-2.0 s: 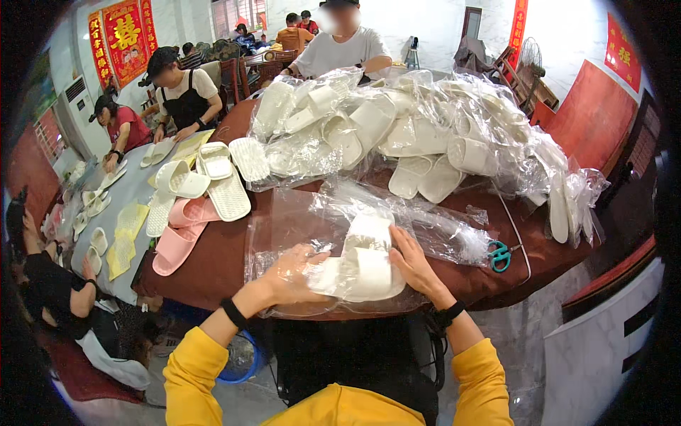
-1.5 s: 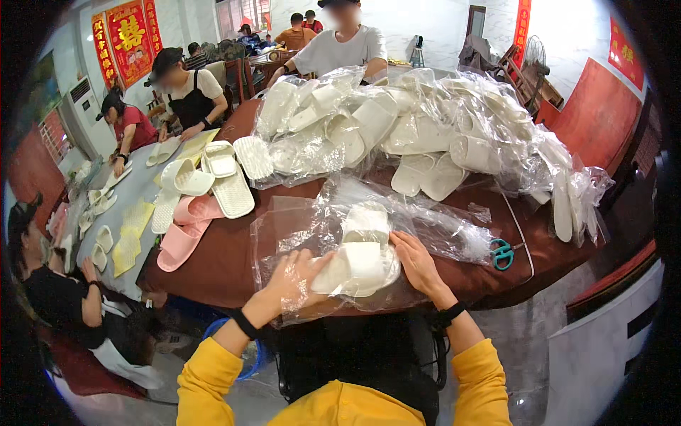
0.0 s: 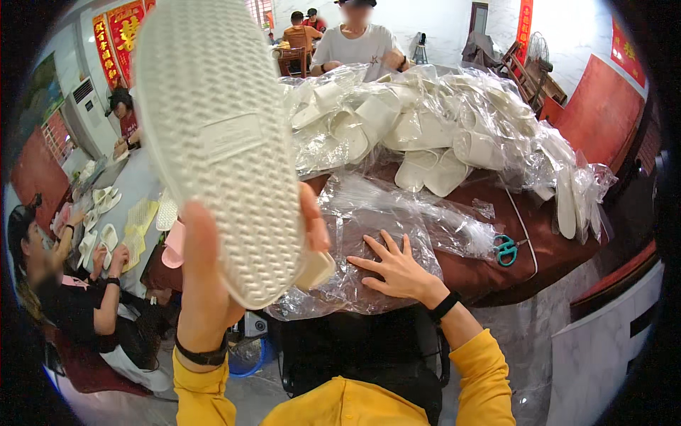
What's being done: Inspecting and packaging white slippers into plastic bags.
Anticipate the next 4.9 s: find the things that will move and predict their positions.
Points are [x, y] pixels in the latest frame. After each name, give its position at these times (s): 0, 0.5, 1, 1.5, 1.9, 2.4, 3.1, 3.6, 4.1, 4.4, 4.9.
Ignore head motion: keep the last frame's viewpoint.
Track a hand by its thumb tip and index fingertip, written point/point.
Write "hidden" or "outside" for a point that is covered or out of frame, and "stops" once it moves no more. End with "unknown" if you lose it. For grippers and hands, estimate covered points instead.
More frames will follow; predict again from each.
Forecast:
white slipper: [218, 149] [397, 243] [413, 218] [419, 224] [419, 224] [419, 224] [419, 224] [420, 220] [393, 236] [382, 250] [384, 242]
white slipper: [314, 268] [348, 220] [350, 235] [353, 231] [352, 229] [350, 239] [351, 244] [347, 247] [344, 240] [340, 247] [335, 238]
clear plastic bag: [362, 261] [298, 254] stops
left hand: [165, 197]/[300, 181] [387, 268]/[363, 232] [375, 299]/[376, 262] [381, 278]/[364, 248] [382, 276]/[369, 241] [364, 287]/[355, 257] [358, 293]/[350, 261] [348, 290]/[334, 255] [345, 286]/[329, 252] [348, 297]/[331, 256] [337, 291]/[320, 252]
right hand: [365, 282]/[352, 259] [374, 279]/[369, 255] [408, 239]/[400, 233] [386, 260]/[381, 250] [383, 266]/[375, 251] [376, 283]/[372, 256] [393, 269]/[389, 252] [433, 259]/[431, 228] [374, 282]/[397, 252] [391, 277]/[399, 254] [383, 273]/[389, 257]

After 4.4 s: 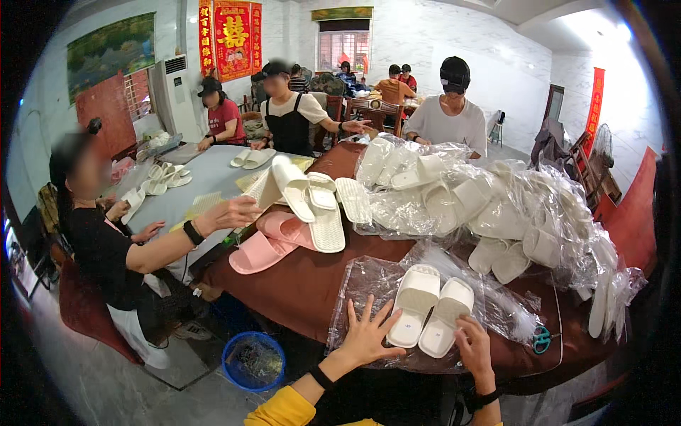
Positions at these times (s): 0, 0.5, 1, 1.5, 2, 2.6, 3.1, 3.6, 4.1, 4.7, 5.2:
white slipper: [413, 305] [412, 297] [411, 307] [411, 307] [411, 307] [411, 307] [411, 307] [411, 307] [411, 307] [411, 307] [397, 304]
white slipper: hidden hidden [480, 196] [475, 200] [454, 220] [398, 278] [393, 278] [398, 280] [376, 280] [312, 252] [312, 252]
white slipper: hidden hidden [455, 204] [444, 208] [444, 204] [394, 249] [392, 251] [397, 248] [382, 239] [276, 208] [276, 208]
clear plastic bag: hidden hidden [469, 200] [461, 204] [445, 214] [418, 265] [421, 268] [431, 275] [432, 276] [417, 286] [405, 289]
left hand: [404, 350]/[401, 310] [396, 342]/[392, 304] [400, 338]/[409, 305] [396, 334]/[399, 307] [400, 332]/[402, 306] [380, 312]/[380, 294] [324, 264]/[332, 253] [411, 273]/[407, 243] [396, 254]/[399, 239] [348, 298]/[358, 296] [431, 322]/[429, 307]
right hand: [445, 341]/[457, 323] [440, 336]/[449, 324] [485, 304]/[480, 284] [483, 194]/[492, 185] [489, 204]/[484, 208] [477, 280]/[466, 284] [480, 281]/[493, 260] [472, 322]/[473, 304] [476, 326]/[482, 300] [482, 318]/[483, 301] [476, 319]/[475, 297]

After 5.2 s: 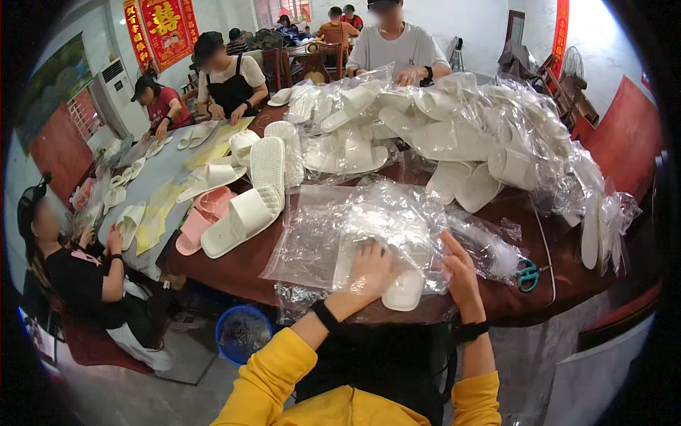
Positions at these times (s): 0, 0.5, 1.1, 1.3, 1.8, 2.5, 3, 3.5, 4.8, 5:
white slipper: [405, 268] [256, 266] [373, 244] [369, 259] [371, 252] [262, 182] [270, 198] stops
white slipper: [353, 253] [218, 244] [319, 238] [323, 250] [322, 246] [222, 187] stops
clear plastic bag: [356, 236] [371, 246] [407, 251] [403, 255] [372, 252] [372, 252] [372, 252] [372, 252] hidden hidden
white slipper: [343, 147] [343, 147] [343, 147] [343, 147] [343, 147] [343, 147] [343, 147] [354, 150] [380, 226] [379, 223]
white slipper: [347, 160] [347, 160] [347, 160] [347, 160] [347, 160] [347, 160] [347, 160] [361, 163] [390, 267] [388, 267]
clear plastic bag: [343, 154] [343, 154] [343, 154] [343, 154] [343, 154] [343, 154] [343, 154] [354, 164] [377, 252] [376, 253]
left hand: [396, 268]/[391, 251] [252, 274]/[246, 262] [365, 270]/[347, 248] [367, 267]/[349, 250] [370, 267]/[353, 247] [255, 199]/[252, 175] [352, 277]/[352, 253] [357, 278]/[355, 258] [277, 237]/[283, 227] [272, 240]/[278, 227]
right hand: [447, 260]/[444, 233] [444, 265]/[443, 236] [440, 270]/[444, 234] [442, 274]/[449, 243] [410, 278]/[417, 247] [408, 279]/[417, 247] [432, 258]/[427, 247] [393, 164]/[395, 168] [445, 279]/[448, 282] [479, 255]/[486, 254]

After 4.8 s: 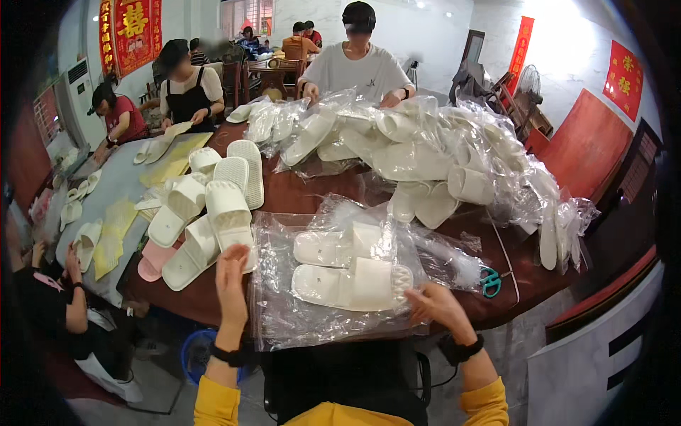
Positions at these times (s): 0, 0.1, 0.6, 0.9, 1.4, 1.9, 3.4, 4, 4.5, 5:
white slipper: [343, 246] [341, 243] [343, 244] [341, 244] [274, 250] [172, 172] [299, 267] stops
white slipper: [353, 285] [351, 285] [345, 284] [342, 284] [293, 299] [258, 252] [347, 278] stops
clear plastic bag: [338, 272] [339, 272] [331, 272] [330, 273] [350, 277] [343, 274] [370, 284] stops
left hand: [239, 262]/[244, 250] [235, 265]/[240, 252] [294, 272]/[289, 245] [311, 259]/[310, 239] [249, 292]/[248, 270] [181, 300]/[160, 258] [415, 407]/[429, 404] [415, 409]/[427, 407] [422, 403]/[435, 398] [422, 408]/[432, 403]
right hand: [408, 292]/[410, 295] [440, 267]/[447, 266] [390, 275]/[388, 253] [389, 273]/[388, 251] [380, 278]/[389, 253] [370, 288]/[390, 252] outside/[313, 424] outside outside outside

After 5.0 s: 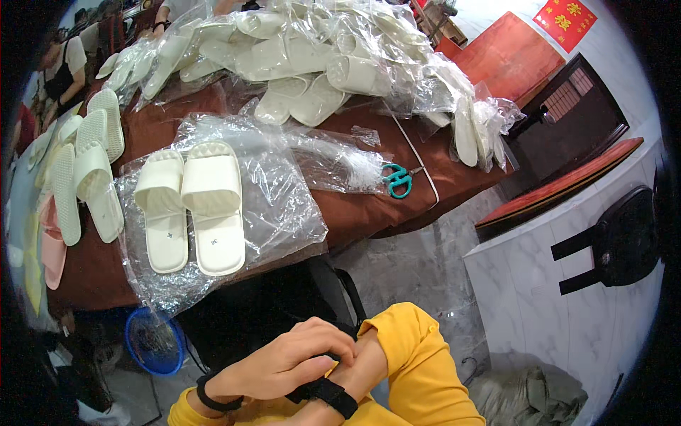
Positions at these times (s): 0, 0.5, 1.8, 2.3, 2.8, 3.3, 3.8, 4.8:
thin plastic tie: hidden hidden [383, 175] [406, 170] [382, 219] [314, 338] [221, 311] [197, 237]
left hand: [336, 365]/[352, 350] [347, 359]/[362, 347] [244, 324]/[252, 316] [250, 330]/[259, 321] [281, 329]/[287, 313] [281, 356]/[283, 341] [180, 333]/[171, 329] [177, 258]/[170, 263]
right hand: outside/[233, 422] outside [392, 176]/[391, 174] [422, 183]/[420, 186] [499, 217]/[495, 222] [358, 325]/[356, 327] [279, 225]/[273, 221] [249, 217]/[221, 198]

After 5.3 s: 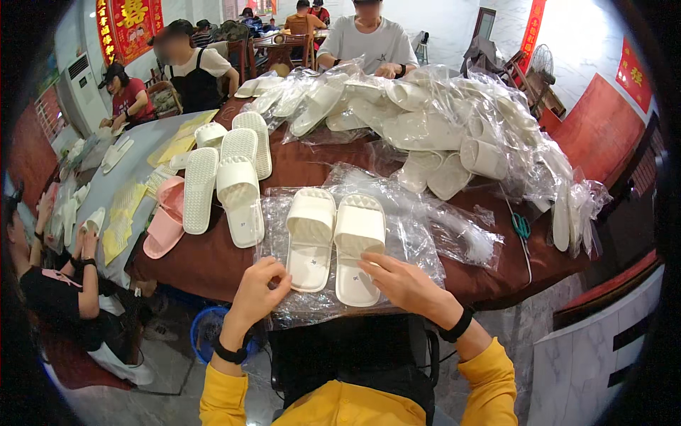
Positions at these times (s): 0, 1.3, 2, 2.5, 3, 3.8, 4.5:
white slipper: [311, 239] [311, 224] [314, 225] [314, 249] stops
thin plastic tie: [328, 261] [343, 208] [309, 200] [319, 194] [328, 190] [333, 197] [331, 200]
left hand: [292, 279]/[285, 281] [327, 254]/[316, 234] [337, 266]/[326, 233] [316, 207]/[319, 188] [320, 192]/[327, 187] [325, 198]/[328, 200] [326, 201]/[326, 205]
right hand: [379, 283]/[366, 263] [367, 192]/[363, 186] [313, 187]/[309, 184] [332, 195]/[330, 194] [341, 193]/[344, 182] [342, 192]/[338, 189] [334, 199]/[334, 197]

